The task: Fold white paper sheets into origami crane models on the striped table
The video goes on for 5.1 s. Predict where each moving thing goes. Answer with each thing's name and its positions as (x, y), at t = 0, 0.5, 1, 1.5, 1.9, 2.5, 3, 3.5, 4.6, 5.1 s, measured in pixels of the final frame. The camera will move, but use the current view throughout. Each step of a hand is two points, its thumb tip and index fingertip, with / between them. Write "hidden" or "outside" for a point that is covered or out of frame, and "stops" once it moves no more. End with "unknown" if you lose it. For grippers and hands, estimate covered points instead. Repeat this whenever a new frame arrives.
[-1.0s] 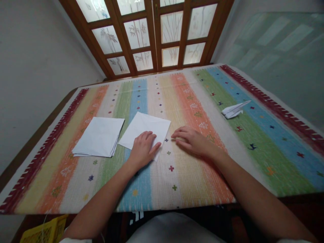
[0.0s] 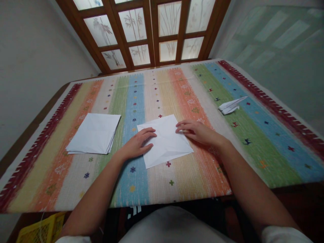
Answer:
white square paper sheet: (165, 141) (165, 139) (165, 138) (162, 129) (161, 127) (161, 128) (164, 118) (164, 128) (164, 132) (164, 134)
left hand: (152, 145)/(157, 138) (145, 140)/(156, 137) (152, 151)/(158, 141) (148, 138)/(145, 143) (147, 134)/(139, 140) (145, 134)/(140, 135) (148, 135)/(139, 126) (148, 132)/(140, 125) (158, 137)/(157, 130) (161, 148)/(162, 139)
right hand: (183, 132)/(176, 134) (183, 131)/(177, 133) (182, 132)/(177, 132) (177, 136)/(176, 139) (176, 130)/(178, 112) (176, 130)/(178, 109) (188, 121)/(191, 100) (180, 125)/(178, 120) (172, 135)/(170, 118) (174, 137)/(169, 135)

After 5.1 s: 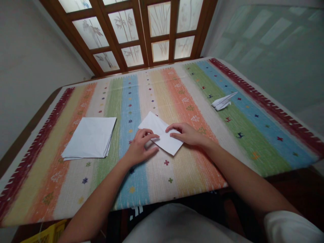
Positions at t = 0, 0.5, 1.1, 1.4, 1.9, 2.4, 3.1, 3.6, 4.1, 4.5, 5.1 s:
white square paper sheet: (160, 134) (153, 131) (152, 131) (149, 129) (153, 129) (159, 133) (155, 135) (153, 131) (154, 130) (154, 130) (157, 133)
left hand: (158, 147)/(159, 139) (158, 143)/(157, 143) (155, 142)/(159, 140) (156, 143)/(158, 140) (154, 141)/(157, 139) (146, 134)/(148, 133) (150, 139)/(149, 135) (154, 142)/(153, 143) (150, 137)/(153, 137) (148, 138)/(148, 132) (149, 138)/(153, 134)
right hand: (170, 136)/(165, 134) (169, 145)/(167, 140) (166, 134)/(159, 130) (163, 146)/(154, 138) (169, 127)/(163, 122) (173, 131)/(166, 124) (167, 151)/(163, 143) (166, 136)/(164, 138) (166, 133)/(164, 135) (166, 136)/(161, 122) (164, 138)/(164, 131)

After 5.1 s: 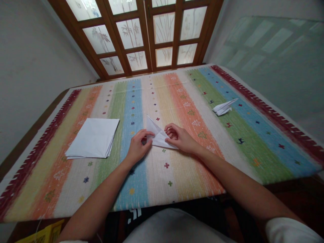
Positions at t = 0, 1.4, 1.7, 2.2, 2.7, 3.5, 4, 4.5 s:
white square paper sheet: (158, 136) (160, 138) (160, 138) (160, 137) (161, 143) (160, 145) (158, 142) (159, 139)
left hand: (150, 140)/(154, 136) (156, 144)/(155, 138) (156, 144)/(153, 141) (157, 143)/(157, 138) (162, 145)/(157, 144) (158, 144)/(156, 146) (151, 146)/(147, 137) (148, 143)/(153, 136)
right hand: (165, 141)/(165, 134) (166, 140)/(167, 138) (166, 139)/(167, 138) (163, 140)/(167, 138) (160, 150)/(164, 144) (159, 151)/(158, 136) (168, 140)/(163, 135) (170, 140)/(165, 135)

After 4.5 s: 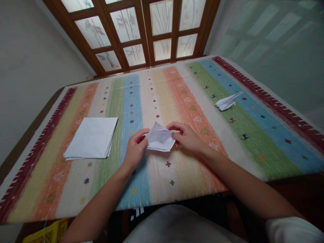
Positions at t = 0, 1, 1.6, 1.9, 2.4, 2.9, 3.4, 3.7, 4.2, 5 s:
white square paper sheet: (160, 138) (157, 131) (158, 131) (160, 129) (160, 129) (162, 133) (161, 143) (162, 141) (162, 139) (160, 137)
left hand: (148, 142)/(153, 134) (154, 135)/(150, 131) (153, 133)/(144, 128) (156, 139)/(141, 129) (154, 138)/(152, 133) (156, 139)/(155, 135) (156, 142)/(158, 139) (161, 146)/(160, 140) (154, 149)/(159, 138) (161, 152)/(158, 151)
right hand: (171, 138)/(166, 133) (169, 131)/(167, 123) (167, 140)/(167, 145) (167, 138)/(170, 144) (167, 137)/(167, 139) (170, 135)/(170, 128) (163, 149)/(156, 135) (163, 150)/(158, 134) (172, 150)/(162, 138) (167, 145)/(166, 145)

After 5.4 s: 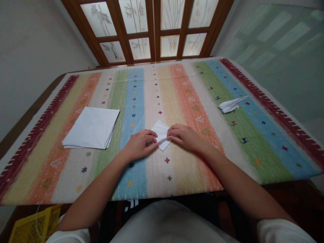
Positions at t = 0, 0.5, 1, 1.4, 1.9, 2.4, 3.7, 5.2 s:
left hand: (158, 144)/(157, 146) (155, 142)/(159, 139) (156, 141)/(158, 140) (156, 139)/(157, 135) (156, 139)/(159, 135) (158, 139)/(162, 135) (156, 141)/(162, 137) (159, 145)/(161, 130)
right hand: (167, 137)/(167, 140) (166, 135)/(165, 136) (167, 131)/(164, 127) (168, 131)/(164, 129) (167, 135)/(163, 135) (171, 132)/(164, 132) (170, 134)/(168, 133) (171, 134)/(169, 132)

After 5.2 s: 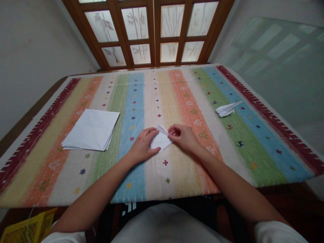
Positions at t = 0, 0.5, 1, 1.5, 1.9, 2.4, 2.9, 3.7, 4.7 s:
left hand: (158, 148)/(160, 133) (159, 148)/(160, 129) (161, 147)/(157, 125) (158, 142)/(156, 135) (160, 150)/(160, 129) (160, 147)/(160, 129) (158, 145)/(158, 130) (157, 142)/(157, 134) (149, 141)/(153, 133)
right hand: (170, 136)/(168, 134) (170, 135)/(167, 136) (165, 139)/(166, 125) (162, 138)/(165, 134) (162, 155)/(161, 146) (161, 148)/(160, 149) (161, 145)/(163, 149) (161, 141)/(158, 142) (163, 141)/(164, 141)

